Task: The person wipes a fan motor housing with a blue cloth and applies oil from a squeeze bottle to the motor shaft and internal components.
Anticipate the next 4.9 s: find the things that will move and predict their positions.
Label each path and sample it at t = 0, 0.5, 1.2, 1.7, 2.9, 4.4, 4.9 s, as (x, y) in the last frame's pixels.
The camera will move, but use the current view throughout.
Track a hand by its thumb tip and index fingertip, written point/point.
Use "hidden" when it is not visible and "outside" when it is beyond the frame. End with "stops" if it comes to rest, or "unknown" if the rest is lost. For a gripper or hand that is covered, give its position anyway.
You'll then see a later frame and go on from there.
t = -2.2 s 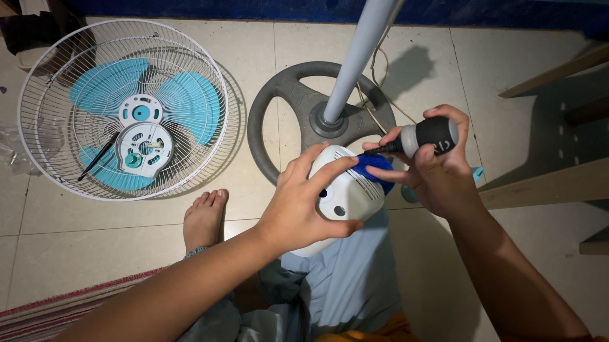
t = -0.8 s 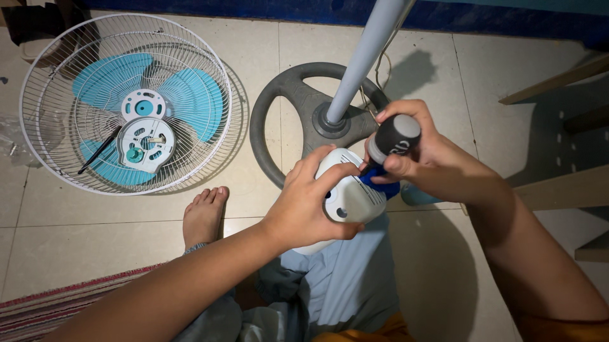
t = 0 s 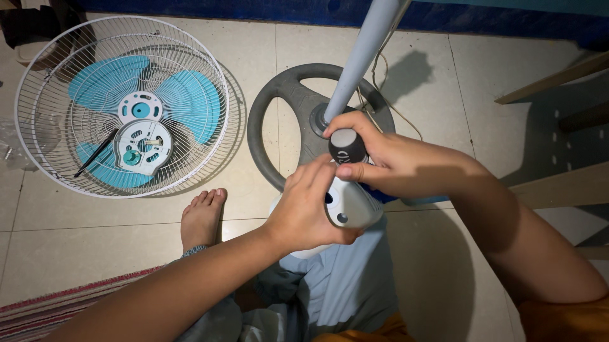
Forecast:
white plastic fan motor housing: (343, 201) (342, 202) (340, 179) (339, 183) (336, 189) (348, 185) (347, 185)
blue cloth: (382, 196) (383, 197) (380, 174) (383, 181) (380, 198) (388, 179) (387, 176)
black and gray stubby screwdriver: (346, 147) (349, 147) (433, 124) (422, 139) (364, 150) (445, 130) (445, 133)
left hand: (355, 232)/(341, 163) (353, 235)/(339, 165) (344, 223)/(344, 152) (345, 228)/(349, 157) (339, 232)/(343, 162) (349, 233)/(352, 157) (348, 235)/(363, 170)
right hand: (339, 173)/(331, 133) (344, 172)/(335, 133) (451, 134)/(436, 90) (426, 165)/(430, 110) (356, 179)/(351, 129) (456, 142)/(454, 95) (453, 149)/(457, 97)

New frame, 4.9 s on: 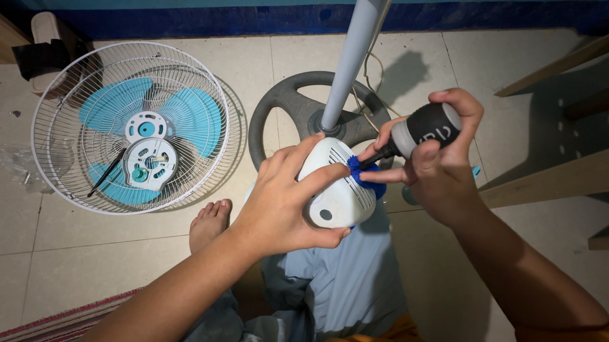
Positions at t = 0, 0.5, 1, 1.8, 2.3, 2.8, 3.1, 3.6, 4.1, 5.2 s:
blue cloth: (367, 177) (367, 177) (366, 177) (360, 169) (358, 168) (357, 164) (355, 165) (359, 175) (361, 176) (359, 163)
black and gray stubby screwdriver: (420, 132) (423, 136) (418, 145) (413, 203) (413, 197) (399, 207) (400, 201) (417, 190) (416, 174) (404, 207)
left hand: (338, 237)/(347, 172) (340, 233)/(343, 166) (340, 233)/(342, 166) (341, 232)/(329, 155) stops
right hand: (426, 147)/(431, 96) (427, 154)/(435, 102) (417, 168)/(435, 115) (374, 219)/(419, 201) (388, 222)/(430, 190) (422, 215)/(382, 182) (372, 224)/(412, 204) (391, 213)/(437, 183) (400, 200)/(432, 161) (369, 217)/(421, 206)

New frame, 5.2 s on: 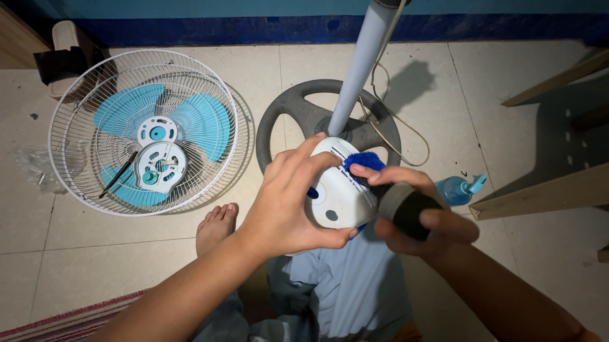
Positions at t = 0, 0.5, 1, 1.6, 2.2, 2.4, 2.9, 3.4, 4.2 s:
white plastic fan motor housing: (334, 188) (342, 193) (345, 210) (341, 192) (325, 187) (321, 188) (296, 187) (304, 192) (306, 187)
blue cloth: (363, 165) (365, 168) (386, 166) (379, 174) (371, 180) (370, 184) (353, 215) (370, 194) (370, 194)
black and gray stubby screwdriver: (407, 208) (433, 194) (470, 165) (454, 143) (444, 147) (439, 151) (378, 169) (410, 134) (419, 136)
left hand: (346, 233)/(335, 160) (350, 241)/(340, 165) (360, 254)/(338, 154) (351, 241)/(344, 156) (340, 234)/(344, 162) (339, 234)/(345, 164) (327, 232)/(339, 162) (329, 243)/(338, 165) (328, 235)/(337, 162)
right hand: (373, 219)/(423, 207) (452, 181)/(404, 165) (463, 186)/(499, 149) (476, 148)/(473, 116) (466, 157)/(463, 119) (454, 163)/(461, 120) (357, 196)/(382, 154) (399, 146)/(414, 103) (443, 130)/(432, 102)

